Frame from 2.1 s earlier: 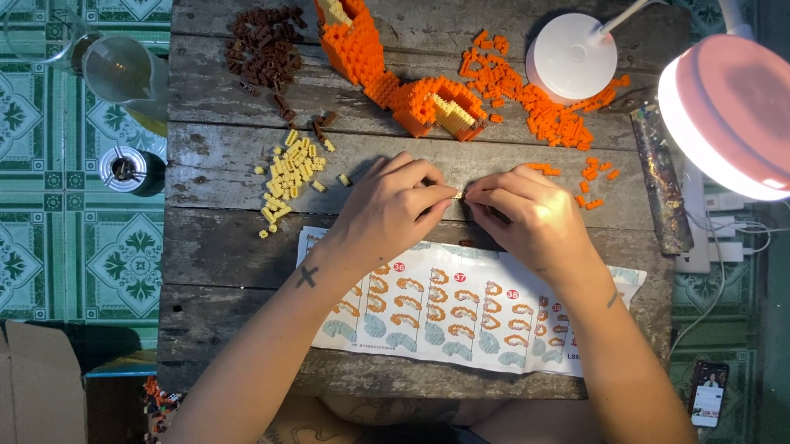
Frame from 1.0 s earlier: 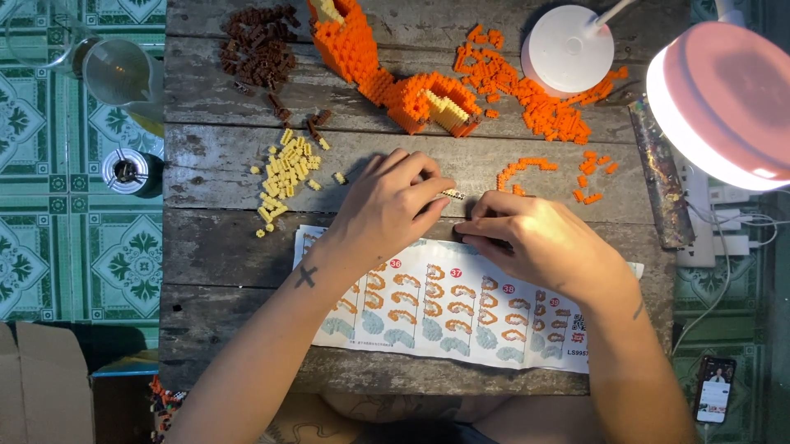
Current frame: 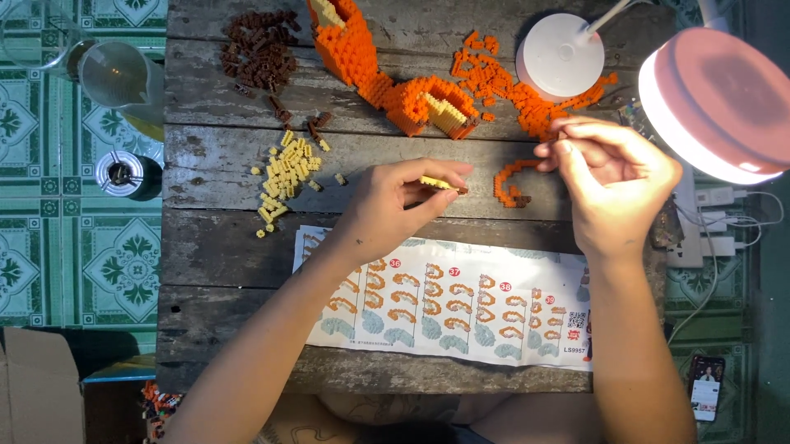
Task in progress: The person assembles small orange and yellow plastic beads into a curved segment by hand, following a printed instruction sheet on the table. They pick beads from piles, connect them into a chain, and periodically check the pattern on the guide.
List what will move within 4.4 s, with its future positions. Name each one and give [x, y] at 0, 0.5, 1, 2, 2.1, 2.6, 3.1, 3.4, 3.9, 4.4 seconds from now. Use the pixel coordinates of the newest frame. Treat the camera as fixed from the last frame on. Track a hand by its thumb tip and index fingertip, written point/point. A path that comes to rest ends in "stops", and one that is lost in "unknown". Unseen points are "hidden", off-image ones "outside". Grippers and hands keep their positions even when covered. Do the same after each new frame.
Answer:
yellow brick strip: [437, 184] [434, 177] [439, 179] [435, 176] [435, 177] [441, 187] [412, 172] [405, 167] [404, 172] [409, 177]
curved orange brick segment: [507, 171] [507, 171] [507, 171] hidden hidden hidden [497, 183] [476, 201] stops
small brown brick: [559, 136] [500, 167] [464, 184] [459, 182] [459, 183] [460, 195] [426, 180] [420, 174] stops
left hand: [450, 201]/[460, 190] [450, 195]/[455, 171] [451, 189]/[456, 173] [448, 187]/[454, 171] [446, 190]/[453, 172] [448, 200]/[460, 184] [415, 183]/[424, 173] [411, 179]/[415, 170] [406, 177]/[408, 168] [410, 179]/[416, 170]
right hand: [557, 146]/[568, 133] [515, 171]/[519, 156] [478, 190]/[478, 181] [466, 189]/[470, 181] [464, 190]/[468, 182] [469, 200]/[472, 191] [511, 166]/[511, 151] [504, 179]/[489, 166] [532, 180]/[521, 167] [505, 191]/[504, 176]

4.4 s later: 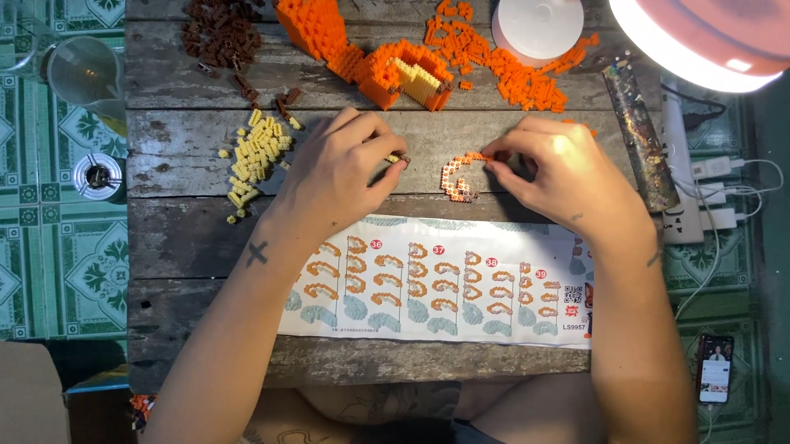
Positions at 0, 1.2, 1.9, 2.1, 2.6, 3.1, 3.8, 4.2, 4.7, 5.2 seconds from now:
yellow brick strip: [395, 158] [466, 144] [463, 144] [463, 147] [460, 161] [463, 146] [457, 139] [451, 141] stops
curved orange brick segment: [457, 164] [457, 164] [435, 169] [434, 169] [447, 162] [441, 170] [433, 125] stops
small brown brick: [406, 160] [494, 141] [490, 141] [490, 143] hidden hidden hidden hidden hidden hidden
left hand: [397, 160]/[402, 150] [451, 211]/[434, 136] [442, 192]/[435, 146] [445, 192]/[436, 144] [440, 170]/[438, 162] [451, 205]/[445, 150] [433, 158]/[440, 138] [431, 160]/[438, 143] [431, 154]/[440, 147] [429, 146]/[437, 151]
right hand: [498, 168]/[495, 151] [500, 154]/[493, 129] [497, 152]/[496, 130] [495, 157]/[495, 132] [482, 173]/[481, 154] [493, 152]/[491, 136] [485, 130]/[481, 134] [484, 133]/[476, 134] [486, 133]/[473, 134] [480, 134]/[469, 134]

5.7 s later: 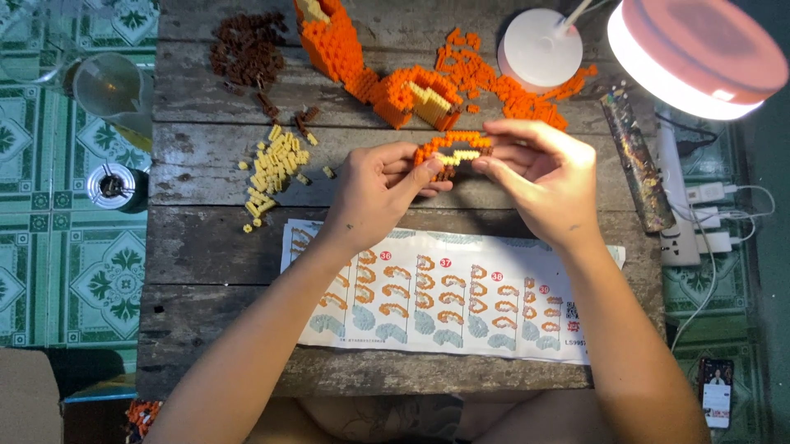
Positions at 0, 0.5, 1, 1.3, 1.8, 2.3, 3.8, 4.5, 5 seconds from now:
left hand: [437, 163]/[441, 166] [435, 163]/[442, 161] [435, 163]/[440, 158] [435, 165]/[439, 158] [439, 163]/[442, 152] [437, 163]/[441, 152] [432, 165]/[435, 175] [438, 187]/[443, 176] [437, 186]/[443, 176]
right hand: [481, 160]/[490, 121] [482, 162]/[490, 129] [481, 166]/[491, 131] [480, 167]/[489, 134] [480, 172]/[490, 145] [483, 170]/[492, 140] [478, 164]/[484, 142] [456, 176]/[462, 151] [456, 172]/[461, 153]

